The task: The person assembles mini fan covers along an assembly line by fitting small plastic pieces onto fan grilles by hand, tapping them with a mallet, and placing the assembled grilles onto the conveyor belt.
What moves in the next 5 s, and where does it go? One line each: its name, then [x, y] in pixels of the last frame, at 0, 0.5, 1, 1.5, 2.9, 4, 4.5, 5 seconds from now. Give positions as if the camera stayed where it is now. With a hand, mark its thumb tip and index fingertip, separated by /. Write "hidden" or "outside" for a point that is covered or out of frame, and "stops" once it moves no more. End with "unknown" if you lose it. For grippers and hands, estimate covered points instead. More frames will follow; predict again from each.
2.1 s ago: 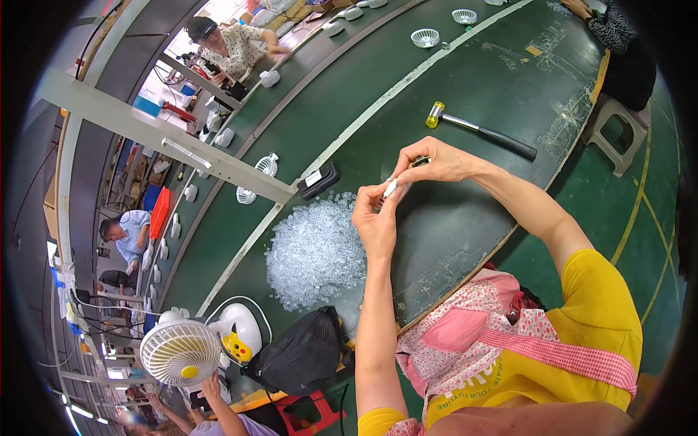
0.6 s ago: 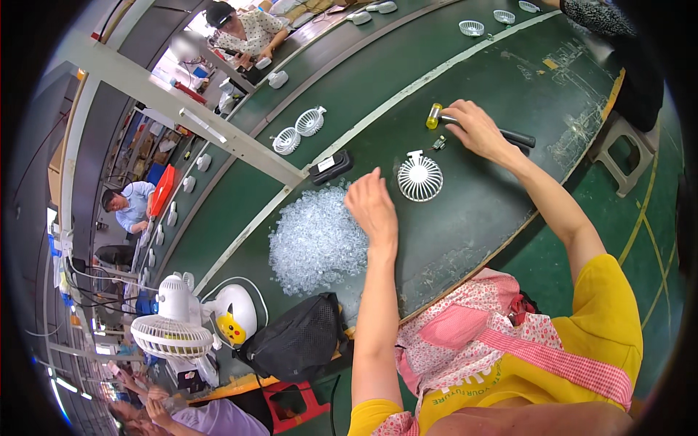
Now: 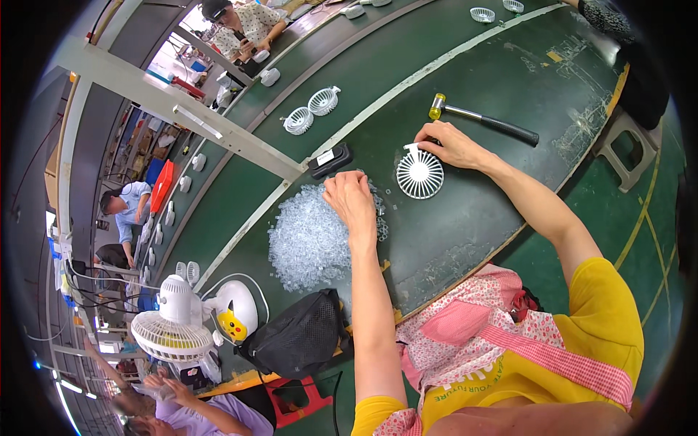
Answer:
white round fan grille: [420, 174] [412, 190] [412, 192] [411, 195] [414, 182] [403, 176] [385, 90] [381, 77]
left hand: [364, 179]/[361, 176] [378, 172]/[378, 168] [387, 172]/[384, 161] [380, 172]/[380, 164] [402, 178]/[396, 166] [401, 175]/[396, 168] [448, 193]/[438, 170] [439, 188]/[423, 165]
right hand: [420, 146]/[420, 143] [410, 163]/[405, 157] [408, 162]/[405, 157] [406, 165]/[403, 161] [413, 172]/[411, 163] [414, 173]/[413, 165] [412, 130]/[407, 104] [420, 139]/[411, 123]

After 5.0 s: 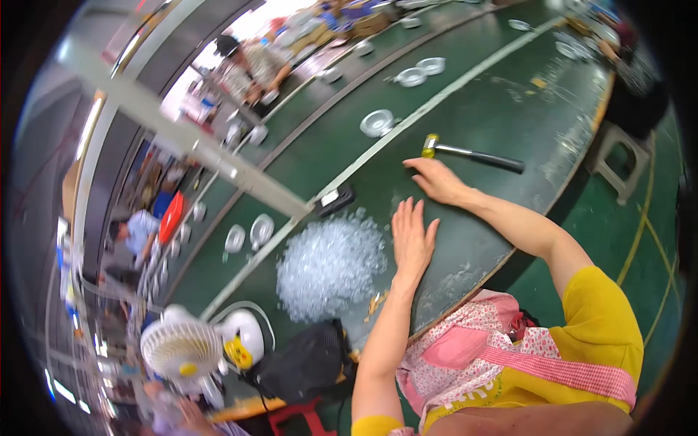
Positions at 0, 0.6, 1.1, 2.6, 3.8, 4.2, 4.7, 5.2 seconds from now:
white round fan grille: [262, 230] [262, 230] [262, 230] [262, 230] [400, 193] [392, 206] [362, 220] [389, 201]
left hand: [435, 222]/[419, 202] [441, 219]/[428, 200] [433, 226]/[423, 207] [453, 220]/[428, 188] [410, 218]/[415, 203] [425, 217]/[422, 203] [402, 213]/[399, 202] [403, 210]/[398, 208]
right hand: [416, 178]/[407, 162] [383, 176]/[374, 168] [375, 180]/[370, 172] [350, 172]/[341, 165] [420, 187]/[417, 191] [415, 187]/[402, 179] [415, 202]/[416, 202] [411, 202]/[405, 199]

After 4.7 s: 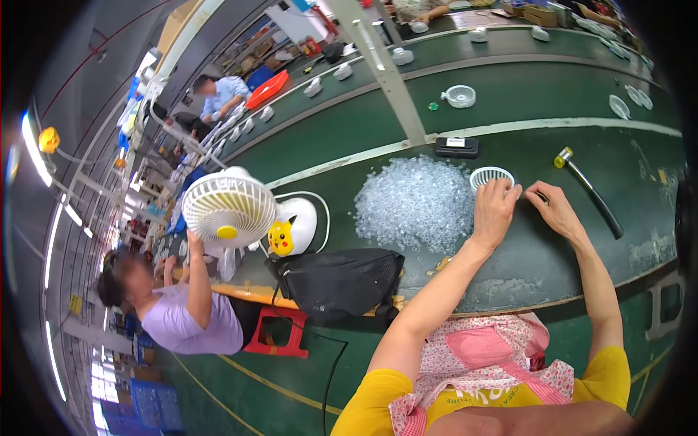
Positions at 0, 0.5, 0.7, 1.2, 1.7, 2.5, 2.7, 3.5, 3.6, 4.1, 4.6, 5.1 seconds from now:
white round fan grille: [491, 181] [516, 180] [517, 193] [527, 207] [534, 202] [525, 206] [518, 204] [520, 209] [518, 213] [521, 215] [530, 222] [532, 208]
left hand: [513, 198]/[517, 187] [515, 196]/[512, 192] [511, 194]/[506, 189] [509, 190]/[505, 178] [529, 220]/[529, 201] [520, 212]/[516, 194] [500, 201]/[494, 193] [499, 187]/[500, 180] [499, 185]/[500, 178] [505, 188]/[507, 177] [512, 195]/[513, 187] [512, 195]/[511, 185]
right hand: [528, 196]/[527, 196] [528, 193]/[522, 188] [523, 189]/[515, 187] [529, 181]/[527, 179] [562, 185]/[566, 169] [578, 185]/[578, 178] [553, 185]/[551, 173] [531, 183]/[528, 179] [527, 187]/[524, 182] [526, 187]/[524, 183] [527, 192]/[522, 189] [533, 193]/[535, 190]

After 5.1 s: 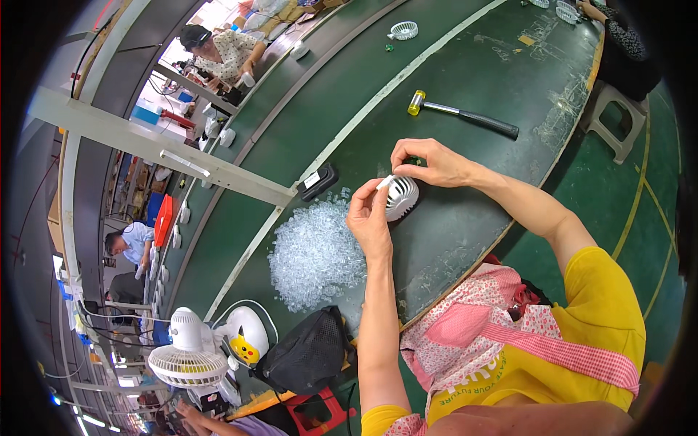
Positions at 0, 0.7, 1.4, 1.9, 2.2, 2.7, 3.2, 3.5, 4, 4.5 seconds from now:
white round fan grille: [399, 197] [385, 190] [370, 75] stops
left hand: [384, 190]/[377, 182] [386, 189]/[372, 179] [421, 194]/[408, 176] [416, 196]/[399, 177] [425, 193]/[408, 174] stops
right hand: [400, 174]/[401, 169] [397, 178]/[398, 170] [401, 154]/[393, 137] [367, 163]/[365, 158] [363, 152]/[352, 143] [615, 246]/[601, 240] [636, 326]/[634, 338] [587, 367]/[571, 409] [518, 398]/outside [567, 268]/[598, 287]

